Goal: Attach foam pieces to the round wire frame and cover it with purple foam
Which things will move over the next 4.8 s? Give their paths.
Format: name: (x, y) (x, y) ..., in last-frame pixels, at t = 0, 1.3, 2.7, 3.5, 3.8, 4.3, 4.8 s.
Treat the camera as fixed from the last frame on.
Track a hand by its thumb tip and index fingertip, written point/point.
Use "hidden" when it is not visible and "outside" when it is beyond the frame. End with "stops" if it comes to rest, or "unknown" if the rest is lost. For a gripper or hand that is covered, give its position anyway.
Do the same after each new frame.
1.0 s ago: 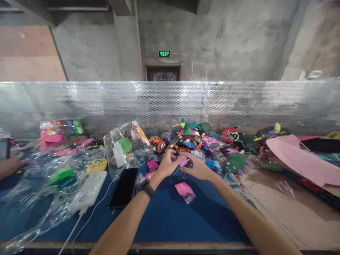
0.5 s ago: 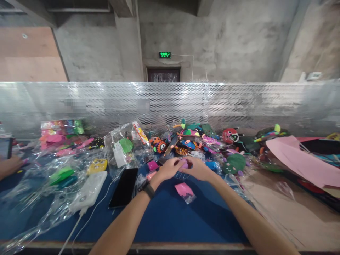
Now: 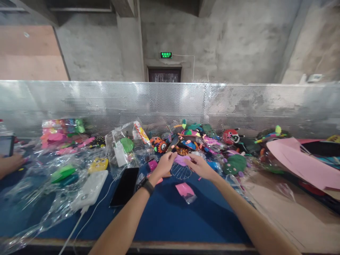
purple foam clay piece: (182, 161) (183, 161) (182, 159) (186, 166) (197, 182) (185, 190) (184, 190)
small clear bag of pink foam clay: (185, 191) (185, 191) (185, 191) (185, 191) (187, 191) (183, 163) (181, 159)
left hand: (176, 152)/(175, 159) (180, 153)/(180, 159) (178, 153)/(178, 159) (186, 165)/(186, 169) (185, 197)/(187, 184) (183, 165)/(183, 162) (183, 162)/(182, 157)
right hand: (185, 160)/(186, 164) (185, 158)/(189, 166) (186, 158)/(189, 165) (188, 171)/(190, 172) (190, 178)/(198, 183) (186, 191)/(187, 190) (188, 160)/(184, 160)

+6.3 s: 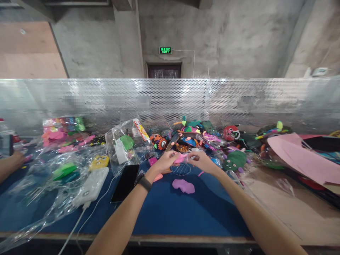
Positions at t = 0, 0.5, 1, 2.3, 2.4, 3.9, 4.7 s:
left hand: (182, 154)/(181, 157) (183, 159)/(182, 158) (183, 152)/(179, 160) (186, 161)/(186, 160) (186, 161)/(186, 162) (176, 155)/(173, 152) (181, 161)/(181, 159)
right hand: (187, 160)/(187, 161) (183, 163)/(184, 163) (182, 163)/(181, 165) (188, 162)/(187, 166) (187, 163)/(187, 167) (203, 148)/(201, 148) (185, 160)/(186, 152)

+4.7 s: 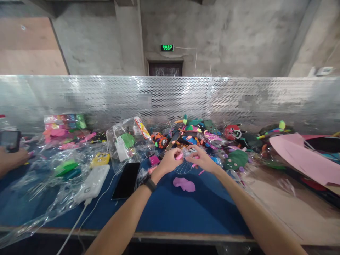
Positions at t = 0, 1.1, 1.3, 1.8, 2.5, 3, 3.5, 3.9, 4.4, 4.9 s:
small clear bag of pink foam clay: (181, 155) (186, 154) (187, 154) (187, 158) (190, 156) (189, 155) (188, 158) (188, 160) (187, 165) (184, 164)
left hand: (183, 159)/(182, 157) (184, 153)/(185, 156) (185, 153)/(186, 157) (185, 156)/(186, 156) (186, 156)/(188, 156) (185, 154)/(187, 156) (186, 156)/(187, 152) (187, 157)/(187, 162) (191, 165)/(185, 168) (185, 153)/(185, 158)
right hand: (187, 158)/(187, 151) (193, 152)/(195, 154) (193, 152)/(196, 154) (192, 153)/(195, 156) (193, 152)/(195, 156) (194, 151)/(196, 154) (194, 151)/(196, 154) (193, 153)/(194, 155) (191, 154)/(191, 158) (190, 156)/(188, 156)

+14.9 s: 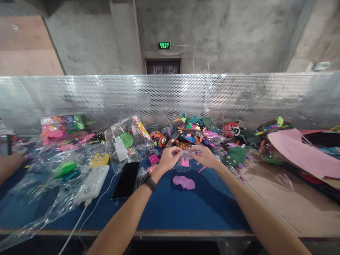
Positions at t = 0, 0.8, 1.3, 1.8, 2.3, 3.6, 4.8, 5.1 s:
purple foam clay piece: (184, 182) (184, 182) (186, 183) (180, 162) (184, 158) (184, 153) stops
small clear bag of pink foam clay: (185, 161) (186, 163) (196, 157) (196, 157) hidden hidden hidden hidden
small pinch of pink foam clay: hidden hidden (204, 145) (190, 148) (185, 153) hidden hidden hidden
left hand: (183, 151)/(184, 154) (187, 154)/(187, 156) (189, 189)/(189, 180) (186, 156)/(184, 155) (187, 153)/(189, 153) (183, 151)/(185, 152) (185, 155)/(187, 151) (183, 153)/(185, 151)
right hand: (189, 154)/(187, 153) (188, 155)/(186, 158) (202, 146)/(202, 139) (193, 144)/(190, 150) (186, 154)/(186, 147) (184, 159)/(183, 152) (184, 159)/(182, 152) (186, 153)/(185, 155)

